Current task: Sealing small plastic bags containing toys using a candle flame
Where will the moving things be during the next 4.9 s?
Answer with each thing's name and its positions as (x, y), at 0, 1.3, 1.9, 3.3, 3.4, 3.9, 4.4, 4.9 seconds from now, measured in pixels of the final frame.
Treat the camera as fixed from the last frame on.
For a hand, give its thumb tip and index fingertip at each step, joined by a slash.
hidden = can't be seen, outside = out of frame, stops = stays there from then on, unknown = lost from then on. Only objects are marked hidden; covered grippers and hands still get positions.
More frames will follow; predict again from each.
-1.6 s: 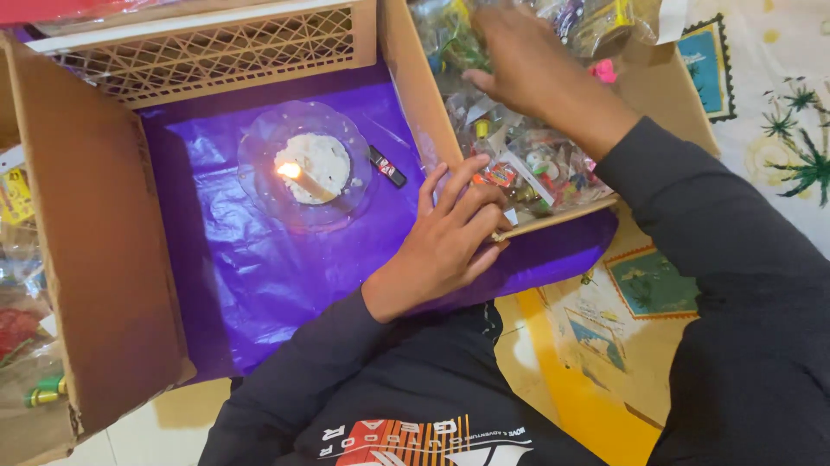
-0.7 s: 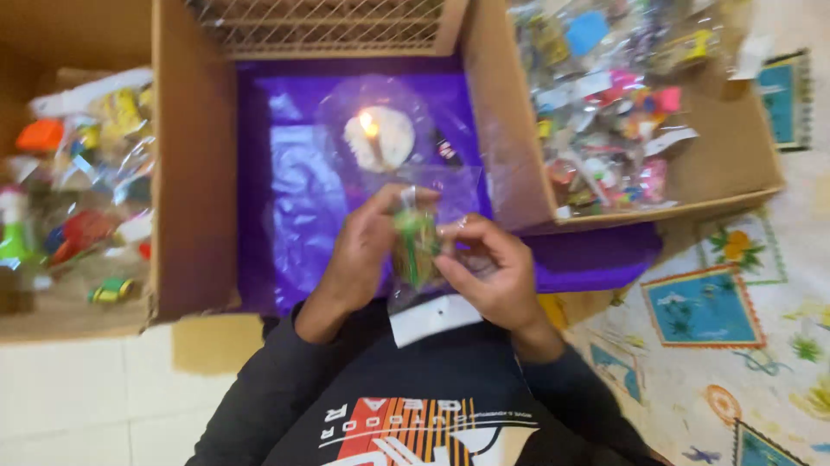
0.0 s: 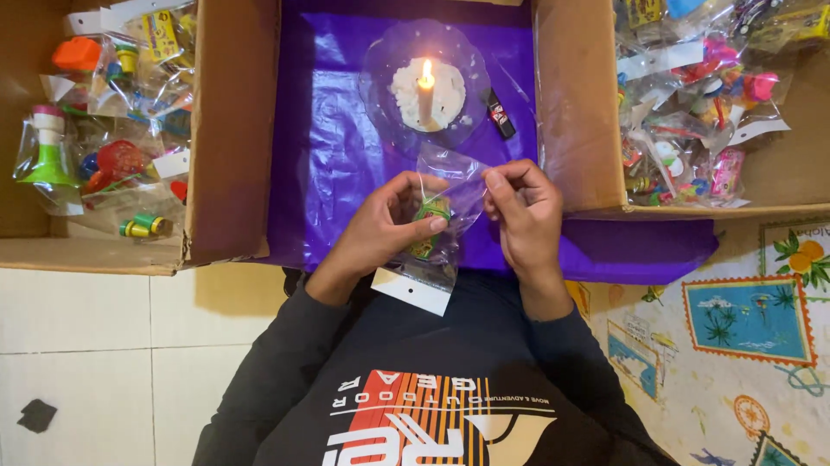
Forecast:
clear plastic bag with green toy and white header: (429, 230) (413, 246) (412, 245) (418, 253) (418, 254) (416, 255) (397, 252) (426, 229)
left hand: (448, 229)/(444, 182) (415, 188)/(417, 176) (412, 188)/(409, 201) (430, 214)/(439, 208) (429, 222)/(443, 216) (430, 223)/(447, 210) (409, 178)/(434, 182) (415, 197)/(442, 197)
right hand: (491, 174)/(489, 178) (460, 180)/(457, 184) (460, 182)/(456, 188) (420, 210)/(422, 195) (431, 202)/(429, 198) (435, 193)/(433, 191) (431, 215)/(436, 130) (464, 160)/(468, 165)

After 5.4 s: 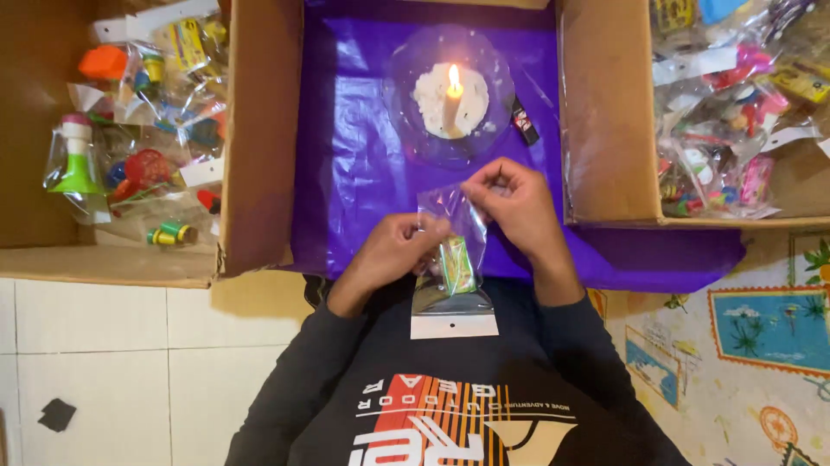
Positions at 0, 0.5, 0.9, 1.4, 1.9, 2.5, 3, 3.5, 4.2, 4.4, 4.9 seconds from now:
clear plastic bag with green toy and white header: (453, 264) (446, 255) (441, 252) (450, 256) (460, 253) (455, 256) (455, 254) (461, 256) stops
left hand: (450, 227)/(444, 243) (431, 194)/(430, 180) (432, 188)/(429, 184) (428, 195)/(428, 190) (440, 194)/(442, 195) (434, 205)/(437, 200) (438, 208)/(441, 194) (429, 211)/(439, 196) (413, 218)/(438, 192) stops
right hand: (466, 188)/(472, 183) (459, 192)/(458, 177) (458, 195)/(457, 181) (458, 196)/(458, 188) (464, 199)/(459, 191) (474, 207)/(458, 196) (480, 197)/(473, 190) (452, 213)/(447, 198) (472, 188)/(470, 187) (446, 202)/(439, 195) (483, 192)/(477, 180)

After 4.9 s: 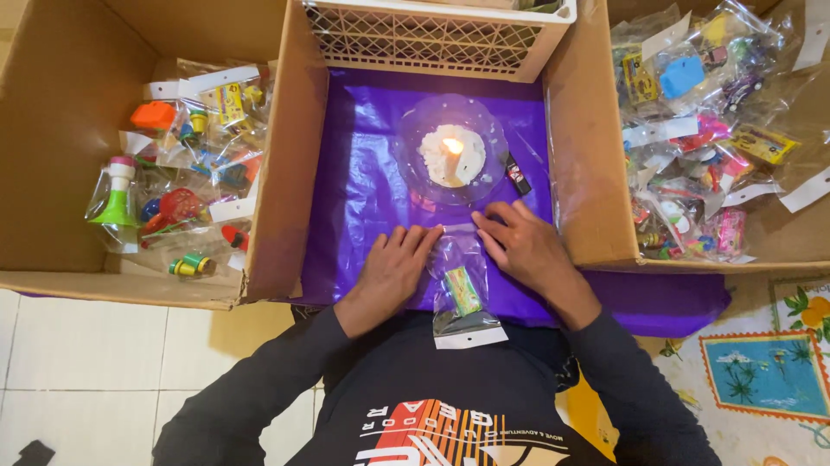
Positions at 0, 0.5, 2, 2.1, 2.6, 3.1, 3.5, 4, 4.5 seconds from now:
left hand: (422, 256)/(439, 230) (418, 262)/(441, 232) (437, 239)/(437, 231) (435, 240)/(433, 233) (428, 241)/(429, 246) (429, 246)/(426, 248) (427, 255)/(434, 248) (422, 261)/(434, 249) (411, 256)/(430, 246)
right hand: (480, 234)/(475, 223) (472, 240)/(445, 230) (467, 234)/(463, 228) (468, 234)/(462, 230) (478, 238)/(464, 239) (478, 242)/(462, 244) (478, 249)/(449, 241) (480, 242)/(449, 242) (496, 245)/(464, 241)

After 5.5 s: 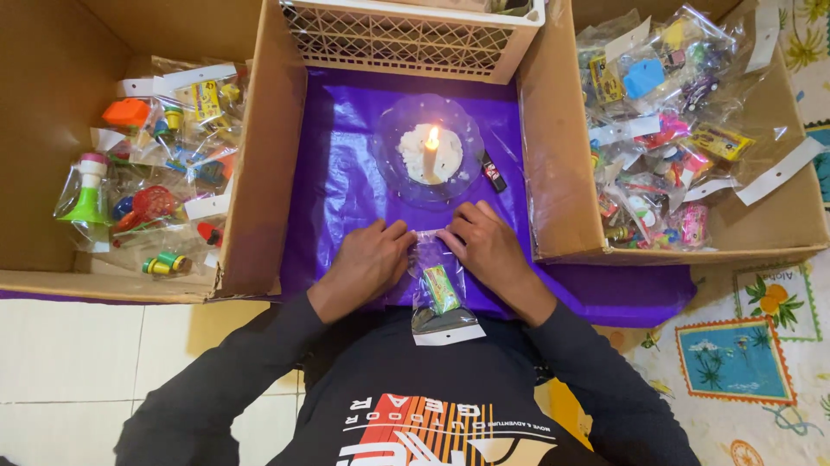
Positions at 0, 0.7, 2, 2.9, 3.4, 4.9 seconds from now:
left hand: (404, 253)/(406, 247) (411, 239)/(407, 235) (409, 247)/(416, 247) (397, 252)/(409, 243) (402, 256)/(424, 238) (395, 254)/(407, 245)
right hand: (443, 232)/(449, 234) (440, 235)/(438, 231) (455, 245)/(432, 240) (462, 239)/(444, 237) (459, 239)/(446, 241) (453, 241)/(446, 235)

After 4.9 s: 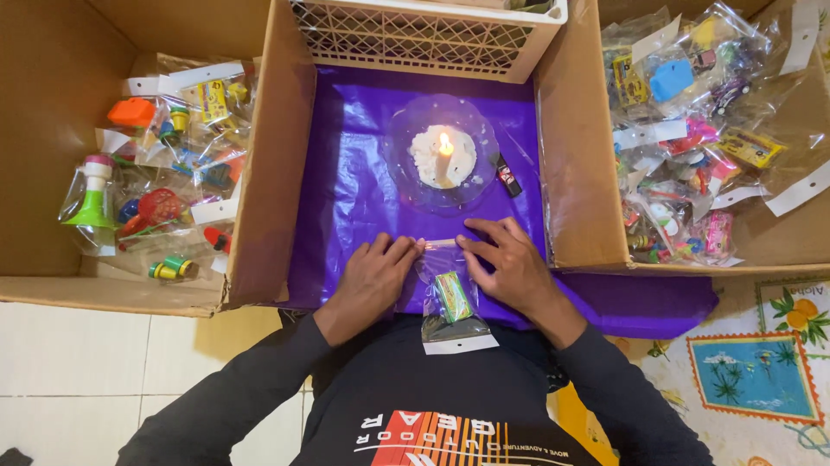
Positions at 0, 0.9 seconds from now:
right hand: (466, 251)/(458, 244) (444, 245)/(444, 242)

